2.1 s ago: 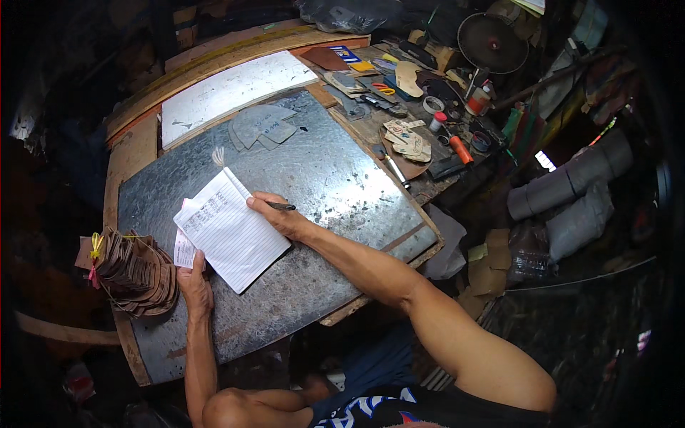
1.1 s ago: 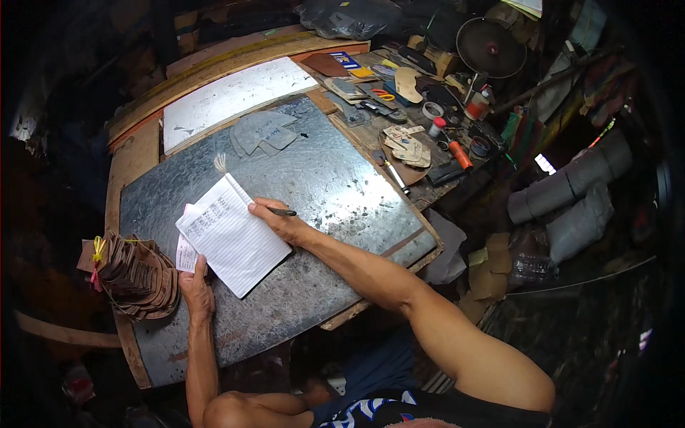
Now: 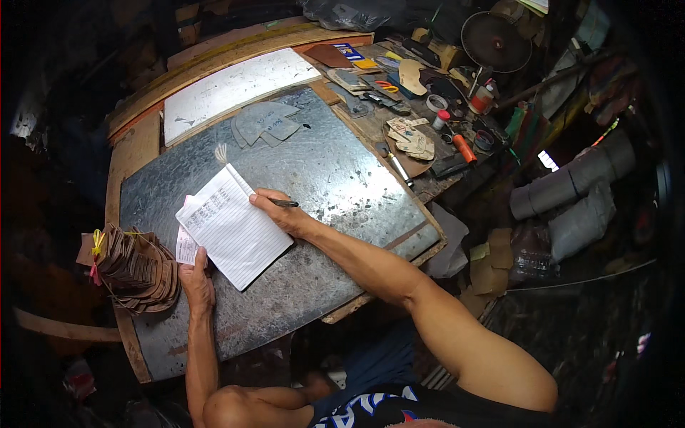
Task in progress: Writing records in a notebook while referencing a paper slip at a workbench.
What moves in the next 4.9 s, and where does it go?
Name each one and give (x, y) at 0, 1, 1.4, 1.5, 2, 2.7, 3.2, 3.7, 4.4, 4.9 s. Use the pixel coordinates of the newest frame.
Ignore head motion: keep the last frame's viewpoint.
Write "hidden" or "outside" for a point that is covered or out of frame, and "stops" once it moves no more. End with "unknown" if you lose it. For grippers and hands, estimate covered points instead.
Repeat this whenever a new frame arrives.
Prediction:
black pen: (283, 202) (289, 200) (289, 198) (293, 198) stops

